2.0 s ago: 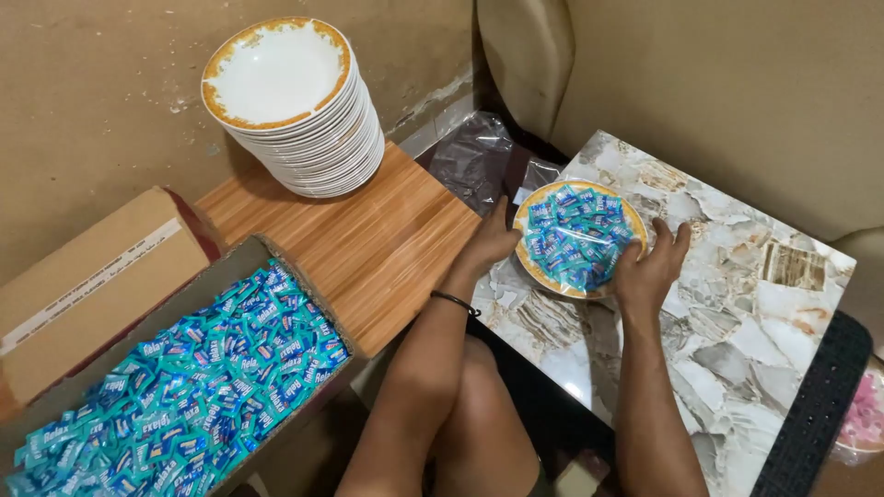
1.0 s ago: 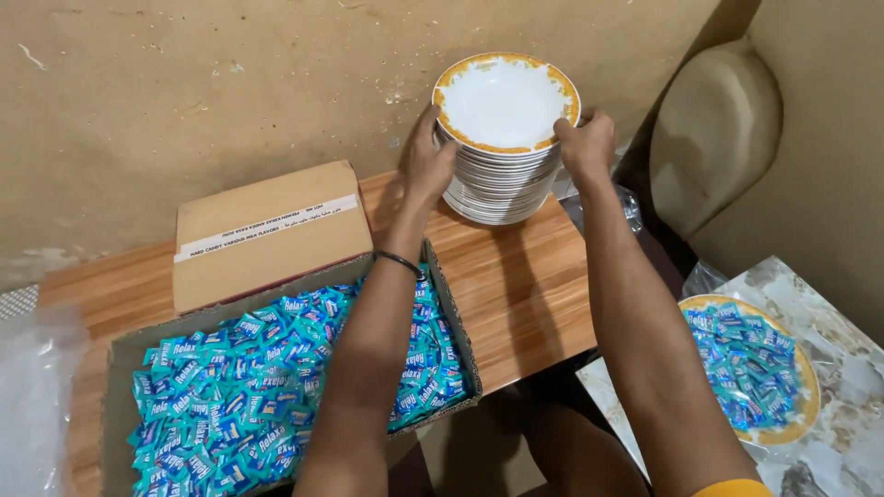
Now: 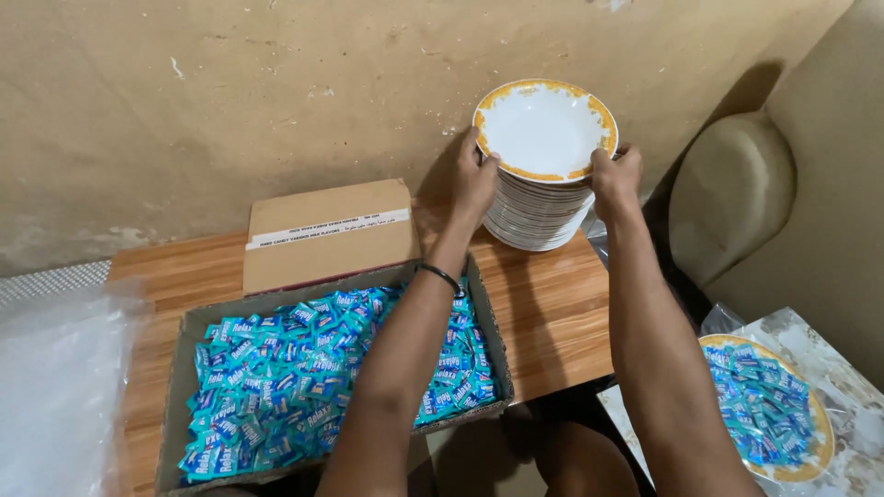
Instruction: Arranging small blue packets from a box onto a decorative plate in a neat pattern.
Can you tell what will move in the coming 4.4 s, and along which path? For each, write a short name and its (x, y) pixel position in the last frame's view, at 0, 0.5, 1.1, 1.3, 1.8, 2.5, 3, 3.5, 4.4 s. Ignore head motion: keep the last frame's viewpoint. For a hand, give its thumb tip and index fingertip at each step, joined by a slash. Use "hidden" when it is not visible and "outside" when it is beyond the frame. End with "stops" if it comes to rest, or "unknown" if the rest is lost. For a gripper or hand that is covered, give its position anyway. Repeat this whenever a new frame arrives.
gold-rimmed white plate: (544, 130) (359, 219) (327, 243) (332, 251) (333, 254) stops
clear plastic bag: hidden hidden hidden hidden hidden hidden (4, 458) outside outside
left hand: (499, 157)/(477, 129) (305, 238)/(293, 218) (268, 270)/(256, 247) (275, 285)/(266, 259) (257, 288)/(248, 263) (173, 325)/(157, 288) outside outside outside
right hand: (598, 152)/(611, 153) (420, 239)/(434, 212) (374, 261)/(398, 229) (380, 267)/(401, 236) (372, 269)/(399, 242) (351, 269)/(392, 236) outside outside (95, 417)/(109, 407)

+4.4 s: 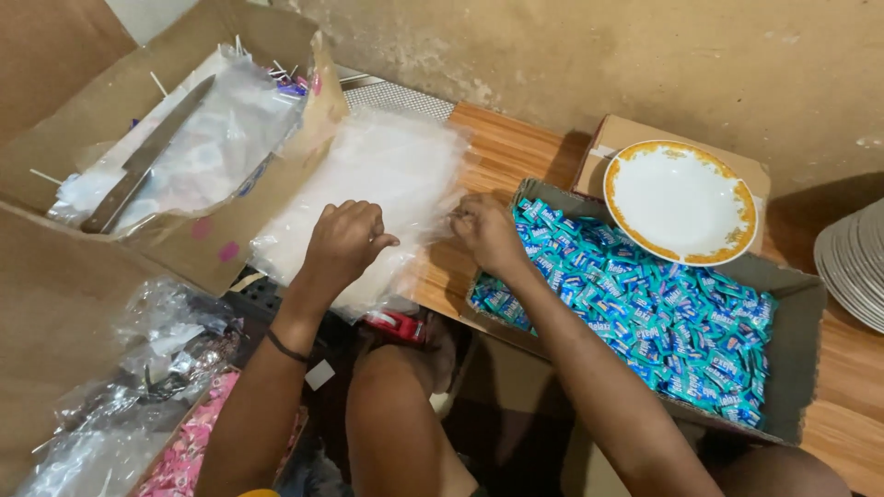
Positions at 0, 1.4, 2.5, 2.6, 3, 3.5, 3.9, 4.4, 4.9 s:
clear plastic bag: (380, 207) (700, 165) (715, 148) (716, 146) (704, 142) (699, 147) (703, 145) (680, 147) (689, 150)
left hand: (394, 243)/(374, 237) (639, 131)/(638, 130) (711, 146)/(679, 145) (702, 138)/(666, 141) (637, 131)/(638, 124) (641, 122)/(641, 120) (643, 126)/(646, 119) (614, 138)/(621, 133) (617, 151)/(621, 146)
right hand: (448, 221)/(455, 220) (772, 200)/(778, 193) (720, 182)/(760, 171) (722, 190)/(760, 176) (786, 184)/(801, 164) (787, 169)/(786, 159) (793, 165)/(807, 147) (756, 167)/(777, 151) (757, 189)/(756, 173)

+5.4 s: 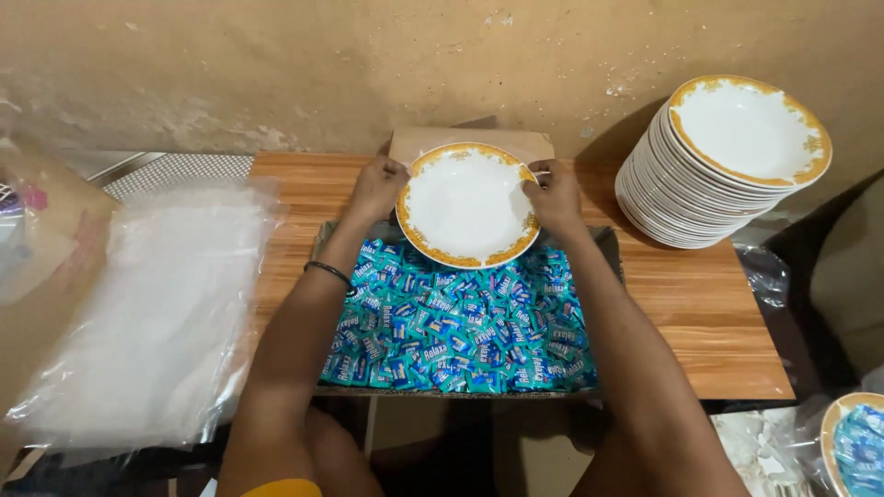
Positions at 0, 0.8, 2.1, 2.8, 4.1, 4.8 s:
gold-rimmed white plate: (468, 204) (465, 223) (477, 228) (487, 228) (477, 214) (471, 204)
clear plastic bag: (470, 144) (464, 152) (464, 153) (447, 137) (470, 123) (470, 135)
left hand: (406, 170)/(403, 169) (392, 190)/(382, 182) (417, 215)/(407, 193) (443, 226)/(433, 206) (399, 184)/(412, 191) (420, 202)/(402, 189)
right hand: (527, 182)/(532, 167) (523, 203)/(527, 196) (534, 215)/(539, 190) (547, 208)/(551, 183) (524, 233)/(523, 208) (525, 213)/(545, 193)

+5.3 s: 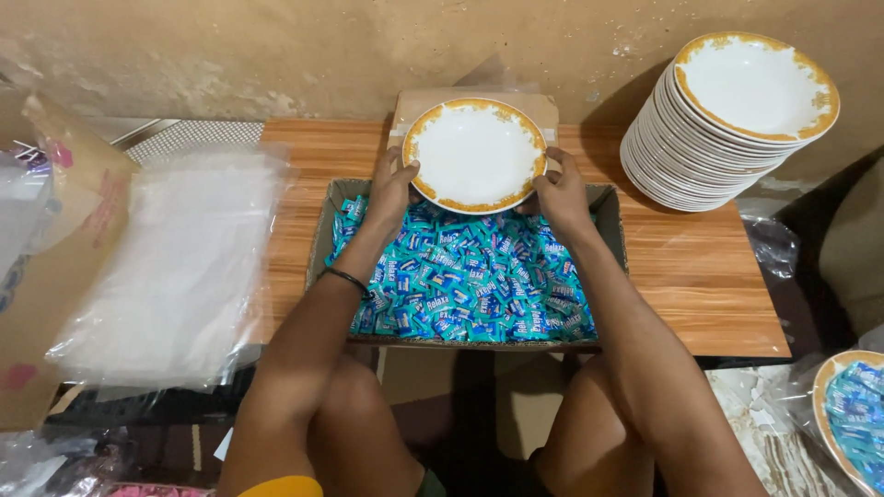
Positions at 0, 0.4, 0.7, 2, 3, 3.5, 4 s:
small blue candy packet: hidden hidden hidden hidden (509, 223) (494, 180) (454, 141)
small blue candy packet: hidden hidden hidden hidden hidden (491, 191) (486, 165)
left hand: (420, 158)/(400, 146) (425, 164)/(398, 146) (422, 172)/(392, 148) (438, 226)/(407, 202) (423, 226)/(431, 218) (420, 234)/(422, 218) (408, 219)/(415, 215)
right hand: (539, 178)/(552, 151) (533, 181)/(552, 146) (524, 183)/(545, 140) (496, 240)/(515, 218) (504, 231)/(492, 227) (505, 189)/(489, 163) (466, 206)/(474, 196)

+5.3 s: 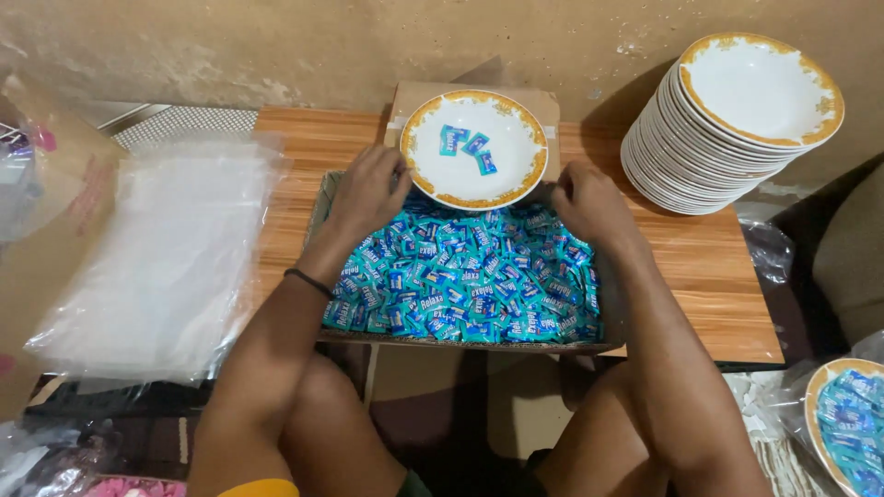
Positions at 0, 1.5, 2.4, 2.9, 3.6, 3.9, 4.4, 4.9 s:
small blue candy packet: (486, 163) (486, 163) (486, 163) (493, 164) (495, 163) (497, 154) stops
small blue candy packet: hidden (509, 216) (438, 163) (436, 163) (436, 157) (428, 143) stops
left hand: (409, 175)/(402, 174) (413, 232)/(424, 220) (410, 234)/(420, 223) (397, 222)/(406, 215) (472, 197)/(474, 180) (476, 192)/(459, 166) (463, 189)/(460, 158) (396, 188)/(385, 194)
right hand: (553, 190)/(559, 189) (501, 229)/(492, 213) (452, 195)/(443, 182) (498, 174)/(499, 137) (507, 179)/(500, 149) (493, 191)/(487, 171) (498, 180)/(498, 153) (519, 206)/(525, 209)

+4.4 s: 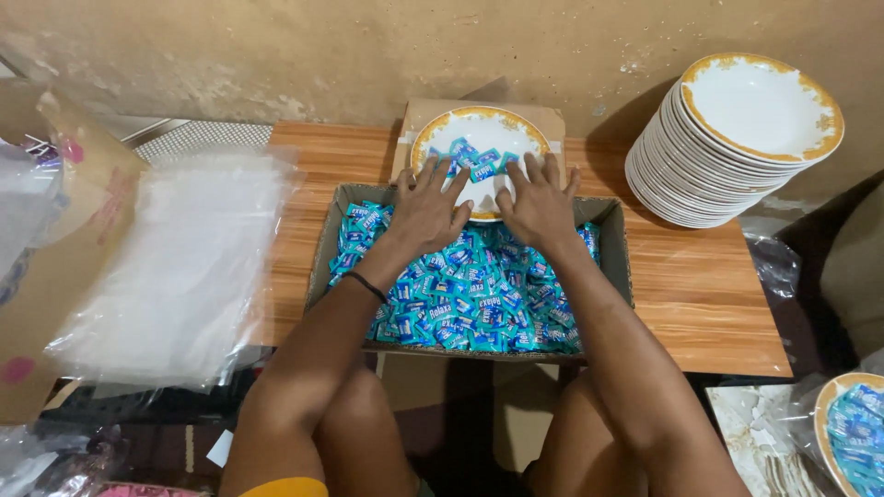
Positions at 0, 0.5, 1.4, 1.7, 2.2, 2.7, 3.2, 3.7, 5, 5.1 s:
small blue candy packet: hidden hidden (502, 236) (510, 228) (500, 198) (465, 186) (464, 184) (453, 169) stops
left hand: (471, 200)/(468, 171) (406, 199)/(395, 205) (449, 245)/(457, 232) (444, 236)/(451, 224) (438, 247)/(444, 234) (439, 241)/(448, 229) (460, 184)/(467, 151) (485, 204)/(480, 186) (409, 247)/(406, 233) (430, 278)/(425, 245)
right hand: (505, 192)/(505, 166) (526, 217)/(531, 220) (503, 244)/(489, 239) (508, 237)/(497, 227) (517, 204)/(498, 192) (504, 197)/(502, 166) (511, 198)/(507, 148) (506, 203)/(493, 189) (497, 293)/(520, 276) (476, 306)/(497, 261)

